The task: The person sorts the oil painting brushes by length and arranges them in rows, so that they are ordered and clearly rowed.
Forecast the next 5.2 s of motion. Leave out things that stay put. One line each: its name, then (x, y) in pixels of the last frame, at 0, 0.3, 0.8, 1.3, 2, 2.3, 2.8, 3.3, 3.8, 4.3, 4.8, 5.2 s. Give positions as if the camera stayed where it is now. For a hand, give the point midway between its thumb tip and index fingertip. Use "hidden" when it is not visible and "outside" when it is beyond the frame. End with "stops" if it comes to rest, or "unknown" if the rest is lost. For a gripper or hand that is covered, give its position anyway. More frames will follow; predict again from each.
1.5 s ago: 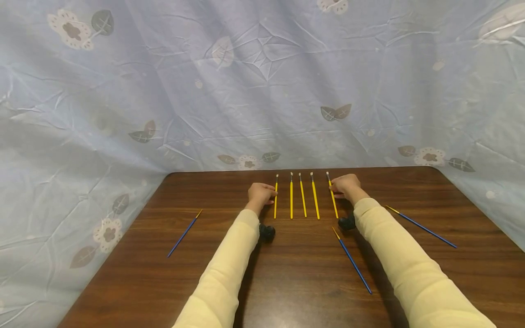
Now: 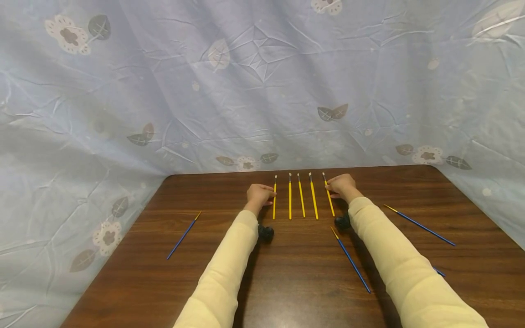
left hand: (274, 191) (274, 191) (274, 191) (276, 192) (268, 203) (259, 210) (224, 218) (188, 220) (186, 224) (189, 225) stops
right hand: (325, 184) (325, 184) (326, 183) (333, 183) (340, 199) (342, 209) (341, 226) (341, 237) (338, 242) stops

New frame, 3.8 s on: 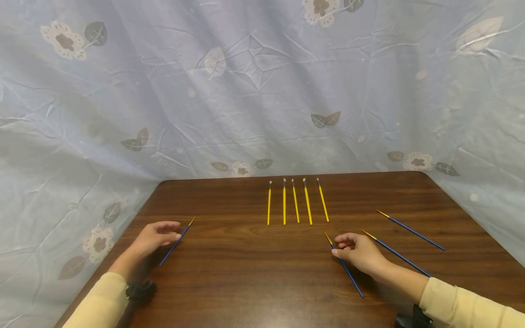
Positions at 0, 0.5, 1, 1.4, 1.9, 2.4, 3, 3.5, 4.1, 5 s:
blue paintbrush: (177, 241) (177, 241) (177, 242) (177, 242) (178, 241) (181, 239) (177, 238) (181, 238) (207, 242) (258, 256)
blue paintbrush: (345, 265) (345, 266) (344, 266) (346, 265) (348, 263) (348, 260) (349, 259) (347, 257) (335, 259) (309, 262)
left hand: (180, 229) (183, 230) (185, 232) (185, 232) (186, 234) (185, 234) (182, 232) (187, 229) (212, 231) (259, 243)
right hand: (332, 247) (331, 248) (330, 250) (331, 250) (332, 250) (334, 249) (335, 248) (333, 244) (323, 243) (302, 245)

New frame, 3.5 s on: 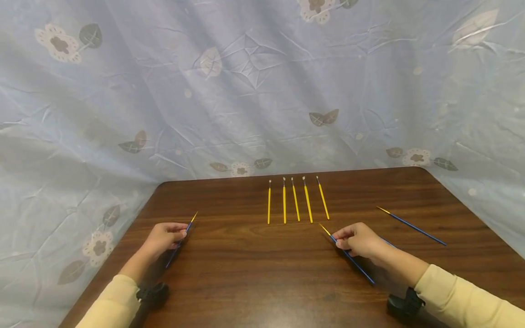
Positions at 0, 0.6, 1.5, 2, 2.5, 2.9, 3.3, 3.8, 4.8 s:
blue paintbrush: (181, 240) (208, 243) (259, 256) (267, 260) (268, 261) stops
blue paintbrush: (348, 255) (336, 257) (310, 260) (296, 262) (294, 262) stops
left hand: (188, 230) (212, 232) (260, 242) (268, 247) (269, 248) (270, 249) stops
right hand: (333, 242) (324, 241) (303, 244) (292, 247) (289, 249) stops

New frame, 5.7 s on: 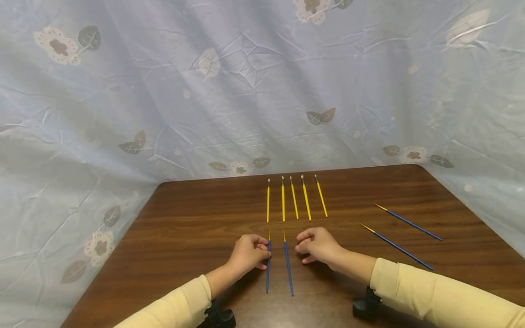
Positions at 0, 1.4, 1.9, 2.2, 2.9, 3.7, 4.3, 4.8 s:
blue paintbrush: (397, 247) (397, 247) (397, 247) (397, 247) (396, 246) (395, 243) (379, 244) (349, 251)
right hand: (296, 244) (380, 226) (381, 234) (380, 237) (379, 239) (381, 234) (365, 231) (340, 237)

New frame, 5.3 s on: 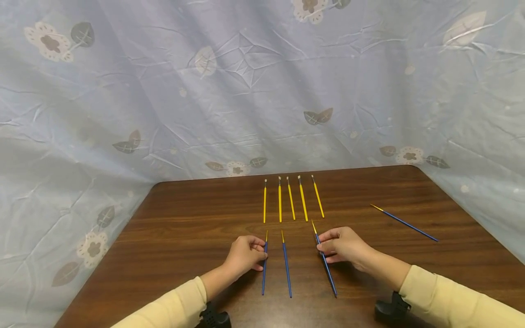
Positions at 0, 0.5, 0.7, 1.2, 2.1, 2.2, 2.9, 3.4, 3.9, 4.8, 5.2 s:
blue paintbrush: (324, 259) (310, 264) (308, 264) stops
right hand: (317, 244) (304, 249) (302, 250) (301, 253) (302, 253) (302, 253) (302, 252) (314, 237) (340, 224) (390, 204) (394, 208)

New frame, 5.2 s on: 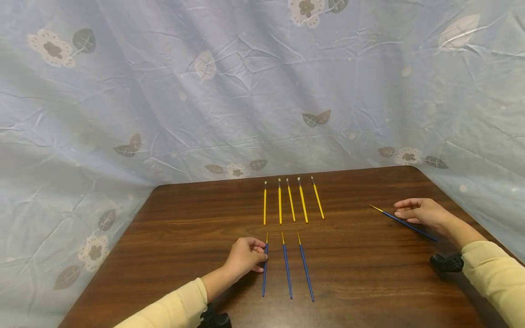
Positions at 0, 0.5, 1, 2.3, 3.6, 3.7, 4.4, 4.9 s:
blue paintbrush: (403, 223) (404, 223) (404, 224) (405, 223) (377, 225) (373, 225) (351, 234) (337, 248)
right hand: (393, 209) (391, 216) (390, 217) (390, 217) (365, 215) (361, 216) (341, 224) (329, 235)

